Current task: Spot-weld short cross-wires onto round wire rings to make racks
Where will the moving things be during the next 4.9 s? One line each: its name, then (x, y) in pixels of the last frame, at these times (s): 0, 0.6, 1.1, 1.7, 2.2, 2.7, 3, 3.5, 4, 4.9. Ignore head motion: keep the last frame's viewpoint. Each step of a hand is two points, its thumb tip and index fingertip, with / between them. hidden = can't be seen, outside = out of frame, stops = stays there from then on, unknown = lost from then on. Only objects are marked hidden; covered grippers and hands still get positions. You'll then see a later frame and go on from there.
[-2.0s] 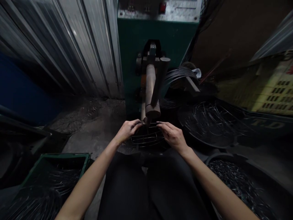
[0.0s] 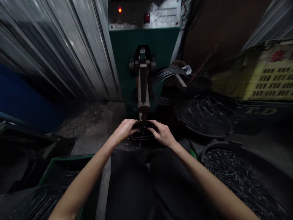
left hand: (138, 130)/(139, 126) (140, 129)/(141, 126) (138, 125)/(139, 121) (135, 128)/(134, 125) (140, 129)/(140, 123) (138, 126)/(140, 124) (138, 124)/(139, 122) (139, 125)/(139, 122) (141, 129)/(141, 126) (139, 124)/(139, 122)
right hand: (149, 128)/(146, 121) (149, 127)/(146, 122) (147, 122)/(145, 119) (163, 120)/(164, 117) (148, 129)/(146, 129) (148, 124)/(146, 121) (147, 122)/(146, 119) (163, 124)/(161, 124) (149, 129)/(147, 127) (146, 122)/(146, 120)

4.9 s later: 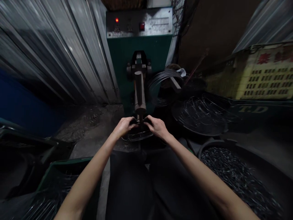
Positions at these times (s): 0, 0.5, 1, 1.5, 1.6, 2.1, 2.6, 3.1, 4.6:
left hand: (137, 125)/(137, 123) (134, 128)/(134, 124) (140, 131)/(140, 128) (135, 126)/(136, 124) (135, 126)/(136, 123) (135, 126)/(135, 124) (139, 128)/(139, 126) (137, 126)/(137, 123) (135, 127)/(136, 124)
right hand: (144, 123)/(144, 122) (159, 125)/(157, 127) (148, 130)/(148, 129) (145, 124)/(145, 123) (145, 123)/(145, 123) (159, 123)/(158, 124) (147, 126)/(146, 126) (145, 123)/(144, 123) (145, 127)/(146, 127)

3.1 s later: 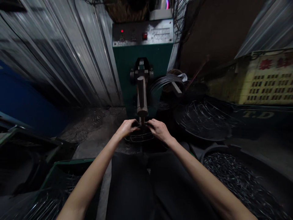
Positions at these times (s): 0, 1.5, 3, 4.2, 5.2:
right hand: (147, 125)/(146, 126) (147, 130)/(147, 129) (146, 125)/(146, 126) (149, 129)/(147, 127) (153, 131)/(149, 125)

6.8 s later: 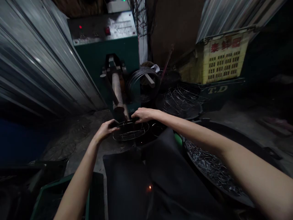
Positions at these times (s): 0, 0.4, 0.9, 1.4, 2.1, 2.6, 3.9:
round wire rack: (131, 130) (130, 131) (139, 147) (143, 150) (145, 151) (143, 149) (130, 127)
left hand: (120, 128)/(119, 126) (119, 131)/(117, 128) (124, 149)/(123, 146) (136, 154)/(138, 149) (142, 153)/(143, 155) (138, 149)/(139, 149) (120, 125)/(120, 126)
right hand: (136, 123)/(133, 122) (136, 124)/(131, 122) (152, 138)/(147, 140) (155, 145)/(152, 147) (156, 146)/(155, 150) (154, 142)/(151, 145) (132, 118)/(131, 120)

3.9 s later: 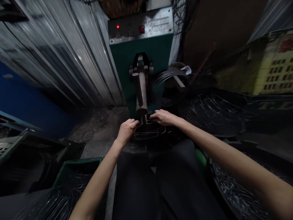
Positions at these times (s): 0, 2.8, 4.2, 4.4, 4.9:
round wire rack: (148, 129) outside outside hidden hidden
left hand: (138, 125)/(138, 126) (68, 199)/(71, 190) (135, 165)/(135, 158) (133, 163)/(132, 156) (133, 161)/(132, 153)
right hand: (152, 120)/(150, 122) (182, 165)/(180, 160) (174, 180)/(163, 169) (188, 142)/(182, 135) (204, 86)/(211, 79)

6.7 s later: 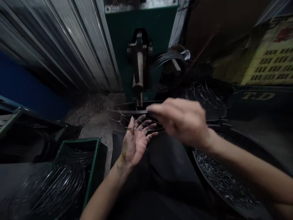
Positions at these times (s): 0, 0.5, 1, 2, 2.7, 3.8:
round wire rack: (136, 117) (137, 127) (134, 127) (129, 122) (128, 122) (127, 119)
left hand: (132, 119)/(145, 115) (125, 122)/(134, 117) (122, 116)/(133, 112) (120, 112)/(130, 107) (119, 119)/(122, 109) (126, 119)/(124, 119)
right hand: (153, 120)/(145, 118) (166, 107)/(163, 103) (144, 101)/(142, 100) (143, 97)/(144, 97) (145, 100)/(144, 101) (145, 99)/(144, 99)

